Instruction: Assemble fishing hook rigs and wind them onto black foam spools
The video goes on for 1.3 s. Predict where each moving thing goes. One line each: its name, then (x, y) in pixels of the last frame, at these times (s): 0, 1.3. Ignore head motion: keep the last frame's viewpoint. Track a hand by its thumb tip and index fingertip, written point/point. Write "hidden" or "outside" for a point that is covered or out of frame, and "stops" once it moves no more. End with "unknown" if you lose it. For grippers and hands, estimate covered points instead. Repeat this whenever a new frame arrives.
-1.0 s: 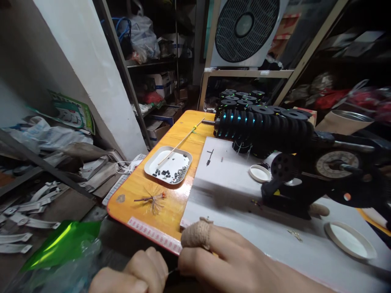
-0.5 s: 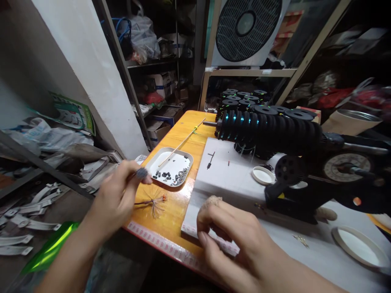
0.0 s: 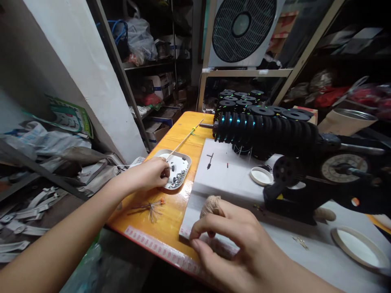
left hand: (166, 177)/(168, 179) (190, 246)/(185, 237)
right hand: (203, 239)/(195, 251) (217, 273)/(218, 283)

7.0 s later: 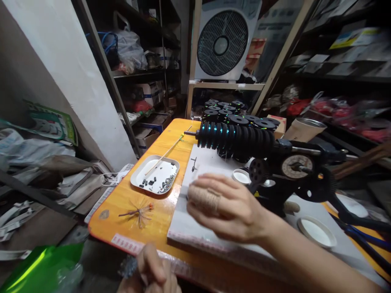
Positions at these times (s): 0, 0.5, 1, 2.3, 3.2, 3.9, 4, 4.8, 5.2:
bundle of grey line stoppers: hidden hidden (123, 250) (146, 265) (145, 271) (121, 284) (126, 281) (127, 218) (116, 234)
wire bundle of orange line stoppers: (139, 212) (139, 212) (139, 212) (168, 248) (165, 251) (148, 256) (152, 255) (136, 212) (135, 213)
right hand: (190, 211)/(190, 215) (219, 143)/(209, 149) (179, 268)/(184, 271) (176, 242)/(171, 250) (184, 244)/(179, 256) (181, 243)/(173, 256) (178, 245)/(171, 255) (186, 236)/(186, 249) (180, 230)/(183, 245)

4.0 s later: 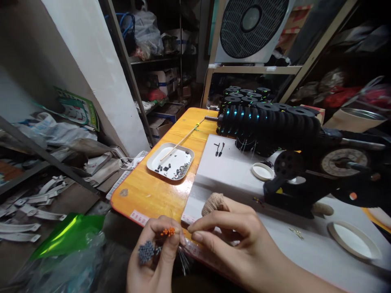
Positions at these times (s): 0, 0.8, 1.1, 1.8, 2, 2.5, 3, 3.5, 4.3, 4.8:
bundle of grey line stoppers: (146, 252) (144, 198) (136, 210) (188, 225) (167, 221) (163, 221) (145, 239) (149, 218) (153, 193) (153, 223)
wire bundle of orange line stoppers: (170, 234) (151, 194) stops
left hand: (180, 226)/(175, 242) (151, 198)/(151, 188) (152, 206)/(155, 208) (199, 231)/(188, 226) (185, 223)/(183, 236) (180, 223)/(178, 244) (157, 224)/(157, 230) (178, 163)/(179, 166) (190, 202)/(182, 203) (204, 228)/(185, 236)
right hand: (195, 229)/(187, 237) (203, 222)/(203, 233) (197, 215)/(199, 229) (199, 229)/(194, 239) (199, 226)/(194, 234) (198, 226)/(191, 232) (204, 231)/(197, 239) (204, 232)/(204, 244) (207, 223)/(212, 236) (206, 236)/(218, 243)

